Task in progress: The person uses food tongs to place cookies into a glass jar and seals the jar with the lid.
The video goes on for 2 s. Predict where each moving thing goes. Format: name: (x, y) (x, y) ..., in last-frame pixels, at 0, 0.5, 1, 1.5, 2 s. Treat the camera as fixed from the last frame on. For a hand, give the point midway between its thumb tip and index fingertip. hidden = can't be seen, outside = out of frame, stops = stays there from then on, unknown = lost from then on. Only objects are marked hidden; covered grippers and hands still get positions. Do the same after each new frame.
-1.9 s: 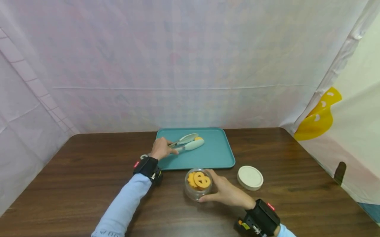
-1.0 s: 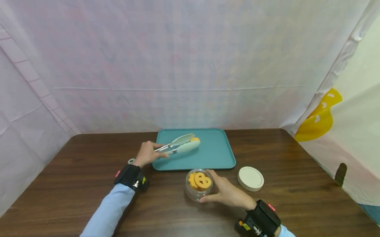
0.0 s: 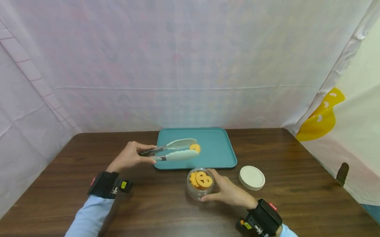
metal tongs with mint green tips: (161, 153) (161, 162) (162, 170) (163, 173) hidden
flower-shaped yellow cookie: (195, 149) (198, 161) (200, 174) (198, 180) hidden
left hand: (156, 155) (155, 163) (156, 170) (156, 173) unknown

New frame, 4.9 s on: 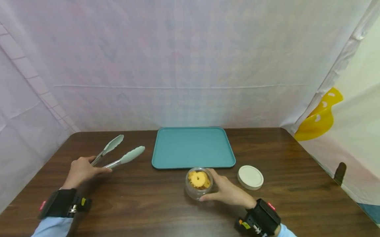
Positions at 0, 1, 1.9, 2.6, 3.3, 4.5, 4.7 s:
metal tongs with mint green tips: (103, 162) (106, 169) (103, 171) stops
round white jar lid: (251, 177) (251, 177) (251, 177) (251, 177) (249, 176) (213, 171) (206, 175)
left hand: (104, 163) (102, 175) (165, 169) (194, 182) stops

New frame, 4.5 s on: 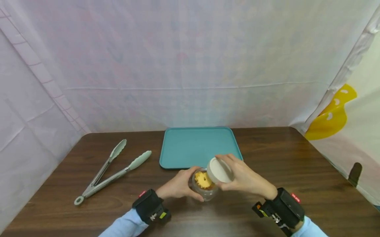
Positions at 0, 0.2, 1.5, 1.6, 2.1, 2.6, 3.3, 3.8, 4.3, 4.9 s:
round white jar lid: (220, 171) (213, 174) (206, 178) stops
right hand: (215, 169) (207, 173) (199, 178) stops

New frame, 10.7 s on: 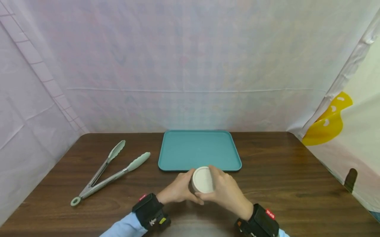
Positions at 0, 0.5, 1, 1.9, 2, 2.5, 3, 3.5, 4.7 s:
right hand: (199, 180) (202, 178) (201, 179) (203, 178) (203, 179) (202, 180) (204, 180) (207, 183) unknown

